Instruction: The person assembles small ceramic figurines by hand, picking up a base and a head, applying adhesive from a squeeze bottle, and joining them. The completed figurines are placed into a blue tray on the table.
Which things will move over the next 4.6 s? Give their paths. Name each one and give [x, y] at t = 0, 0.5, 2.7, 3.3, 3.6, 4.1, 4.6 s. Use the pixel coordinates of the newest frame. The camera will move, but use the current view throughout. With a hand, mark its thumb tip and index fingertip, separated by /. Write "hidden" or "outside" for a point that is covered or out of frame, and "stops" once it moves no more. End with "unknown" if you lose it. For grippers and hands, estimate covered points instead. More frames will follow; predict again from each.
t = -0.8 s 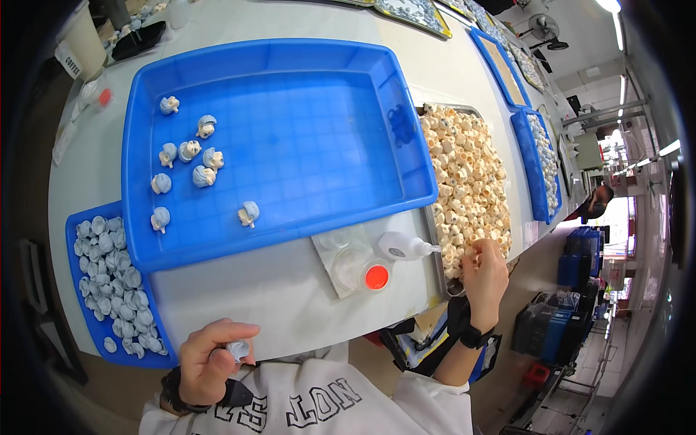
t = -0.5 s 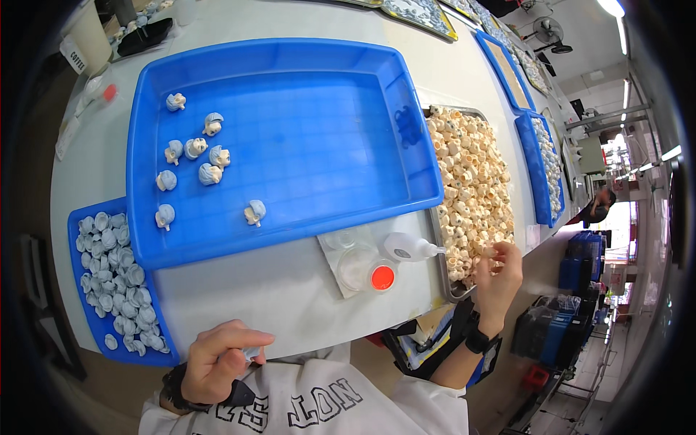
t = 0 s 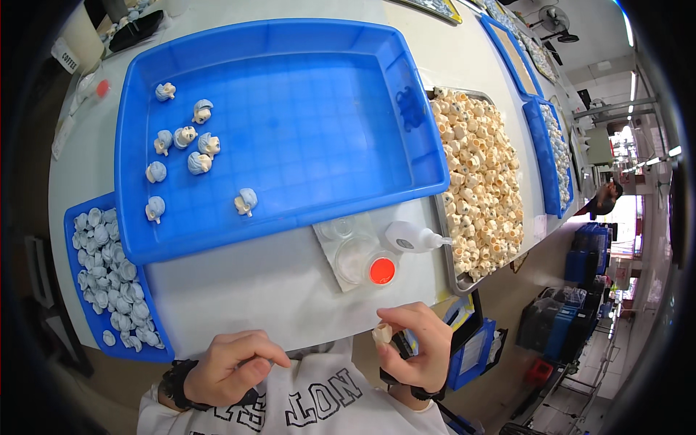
cream figurine head: [382, 334] [383, 321] [283, 360] [285, 373] [414, 308] [396, 276] [394, 276]
light blue figurine hair cap: hidden hidden hidden hidden [262, 345] [262, 335] [261, 331]
left hand: [266, 361]/[283, 361] [265, 356]/[279, 357] [285, 368]/[293, 364] [282, 383]/[289, 374] [265, 353]/[290, 345] [261, 341]/[281, 328] [259, 336]/[278, 328]
right hand: [384, 344]/[384, 312] [382, 330]/[386, 292] [294, 365]/[291, 353] [286, 377]/[290, 360] [409, 320]/[421, 299] [405, 289]/[407, 267] [402, 288]/[405, 266]

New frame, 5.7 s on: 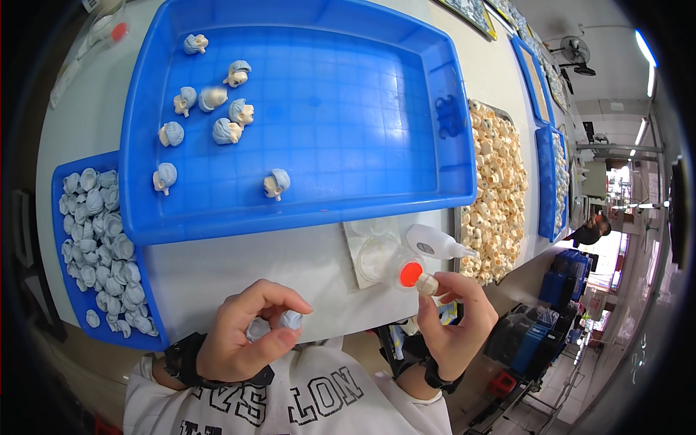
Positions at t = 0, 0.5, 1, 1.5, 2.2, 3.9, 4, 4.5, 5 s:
cream figurine head: [426, 284] [408, 346] [328, 354] [315, 337] [299, 324] [266, 67] stops
light blue figurine hair cap: [290, 321] [297, 340] [307, 335] [304, 329] [293, 334] [276, 64] stops
light blue figurine hair cap: [258, 330] [249, 338] [256, 335] [256, 329] hidden [229, 332] [243, 332] [264, 316] [282, 301]
left hand: [292, 335]/[301, 306] [304, 360]/[298, 327] [300, 351]/[314, 311] [301, 343]/[297, 315] [279, 318]/[290, 267] [210, 337]/[229, 319] [235, 336]/[246, 311] [279, 318]/[298, 306] [284, 316]/[300, 292]
right hand: [424, 294]/[440, 279] [394, 359]/[421, 326] [323, 355]/[336, 342] [316, 346]/[323, 328] [277, 343]/[292, 305] [259, 290]/[271, 255] [336, 349]/[341, 325] [473, 243]/[480, 229] [489, 276]/[498, 269]

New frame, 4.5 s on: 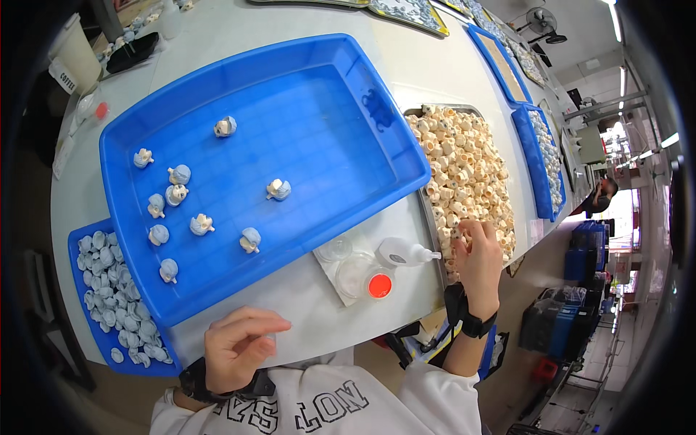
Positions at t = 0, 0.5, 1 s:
light blue figurine hair cap: [251, 335] [267, 322] [283, 339]
cream figurine head: hidden [482, 266] [301, 350]
left hand: [267, 338]/[283, 326] [270, 335]/[282, 313] [283, 357]/[284, 324]
right hand: [460, 243]/[464, 229] [477, 274]/[486, 265] [298, 354]/[302, 331]

